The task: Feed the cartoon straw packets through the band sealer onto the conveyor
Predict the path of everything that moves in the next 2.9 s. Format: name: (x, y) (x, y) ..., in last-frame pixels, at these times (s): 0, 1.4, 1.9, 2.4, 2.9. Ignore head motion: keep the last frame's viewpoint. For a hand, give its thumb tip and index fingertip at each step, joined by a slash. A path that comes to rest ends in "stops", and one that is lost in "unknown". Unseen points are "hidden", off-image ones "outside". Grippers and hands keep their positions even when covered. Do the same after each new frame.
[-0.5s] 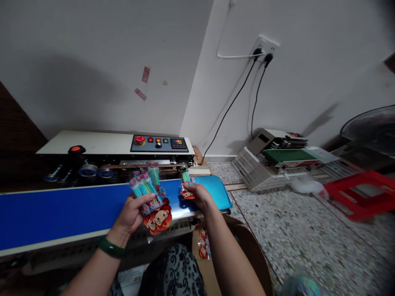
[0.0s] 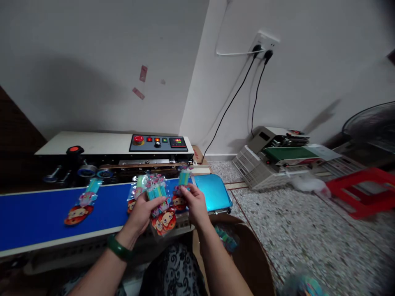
cartoon straw packet: hidden (182, 185) (132, 193) stops
cartoon straw packet: hidden hidden (196, 190) (164, 180) (164, 180)
right hand: (182, 188)/(182, 185) (187, 177)/(189, 177) (194, 183)/(196, 183) (162, 206)/(169, 186) (195, 183)/(197, 182)

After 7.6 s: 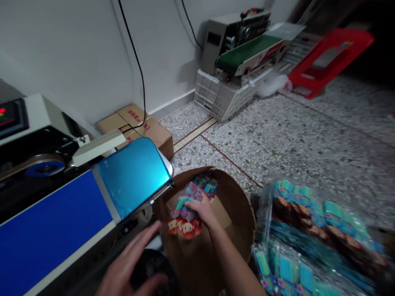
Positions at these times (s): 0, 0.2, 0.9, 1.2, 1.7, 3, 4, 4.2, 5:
bunch of cartoon straw packets: (187, 210) (164, 261) hidden outside hidden outside outside outside outside
left hand: (163, 271)/(158, 220) (165, 284)/(150, 209) unknown
right hand: (186, 204)/(189, 191) (158, 278)/(162, 232) unknown

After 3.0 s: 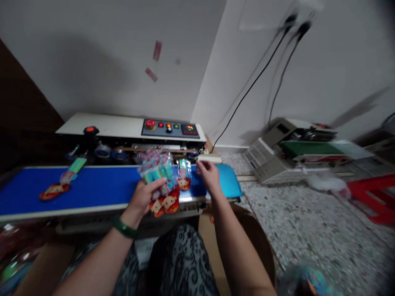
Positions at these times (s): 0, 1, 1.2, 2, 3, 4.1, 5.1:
bunch of cartoon straw packets: (159, 183) (171, 186) (172, 184) (172, 184) (169, 181) (171, 185) (171, 186)
cartoon straw packet: hidden hidden hidden hidden (180, 172) (148, 172) hidden
left hand: (168, 175)/(166, 171) (178, 180)/(177, 173) (179, 181)/(178, 174) (179, 182)/(177, 173) (177, 178)/(175, 170) stops
right hand: (195, 162)/(196, 162) (186, 175)/(189, 175) (189, 175)/(186, 177) (183, 180)/(189, 180) (185, 171)/(186, 170) (196, 168)/(195, 171) (193, 166)/(190, 163)

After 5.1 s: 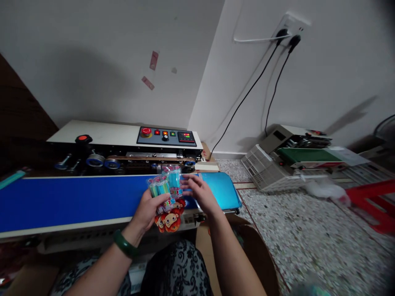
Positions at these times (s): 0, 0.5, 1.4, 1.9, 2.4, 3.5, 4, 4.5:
cartoon straw packet: hidden hidden (188, 184) (95, 191) (95, 191) hidden hidden hidden
cartoon straw packet: hidden hidden hidden hidden hidden (194, 181) (136, 189) (136, 189)
cartoon straw packet: hidden hidden hidden hidden hidden hidden (173, 215) (200, 186)
left hand: (171, 193)/(168, 183) (170, 191)/(168, 183) (168, 189)/(166, 182) (170, 190)/(167, 182) (172, 192)/(166, 183) (161, 182)/(167, 186) (174, 190)/(176, 187) (172, 195)/(176, 195)
right hand: (187, 179)/(185, 175) (204, 178)/(199, 177) (190, 181)/(192, 178) (192, 172)/(193, 172) (199, 179)/(201, 177) (193, 175)/(195, 174) (169, 215)/(173, 209) (200, 181)/(204, 181)

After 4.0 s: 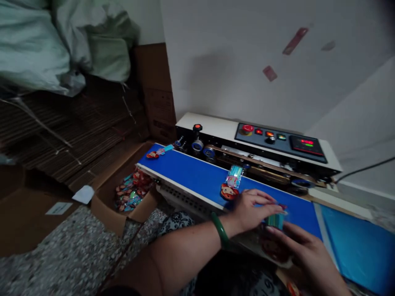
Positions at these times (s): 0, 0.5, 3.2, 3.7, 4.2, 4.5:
large bunch of cartoon straw packets: outside outside outside (318, 289) outside outside
cartoon straw packet: (275, 234) (325, 224) hidden hidden hidden hidden
left hand: (286, 208)/(289, 205) (280, 212)/(283, 213) (331, 295)/(325, 289) unknown
right hand: (269, 230)/(271, 226) (328, 216)/(337, 220) (316, 281)/(332, 293) (302, 273)/(305, 275) (311, 285)/(315, 283) outside

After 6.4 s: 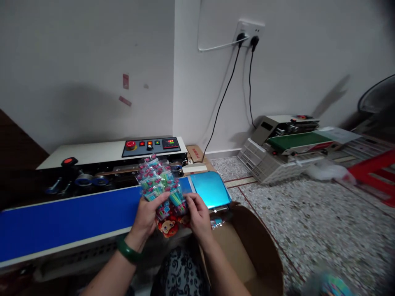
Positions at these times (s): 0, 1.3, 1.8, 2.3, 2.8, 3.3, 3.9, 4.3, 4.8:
large bunch of cartoon straw packets: (160, 193) (126, 190) (118, 190) (129, 191) (138, 189) (150, 188) (142, 187) (130, 185) (134, 186)
cartoon straw packet: hidden (181, 186) (145, 193) (145, 193) (145, 193) hidden hidden hidden hidden
cartoon straw packet: hidden (195, 188) (188, 186) (161, 192) (161, 192) (161, 192) hidden hidden hidden
cartoon straw packet: hidden hidden hidden hidden (167, 181) (181, 180) (197, 182) (182, 182) hidden
left hand: (170, 192)/(166, 185) (132, 190)/(132, 185) (126, 191)/(125, 186) (136, 192)/(137, 184) (146, 188)/(145, 181) (164, 192)/(161, 185) (153, 188)/(150, 181) (144, 185)/(140, 179) (143, 184)/(140, 178)
right hand: (185, 201)/(184, 198) (191, 180)/(193, 182) (187, 180)/(189, 180) (170, 177)/(173, 177) (172, 180)/(172, 183) (176, 179)/(174, 178) (195, 177)/(196, 180) (179, 180)/(182, 181) (154, 198)/(154, 199)

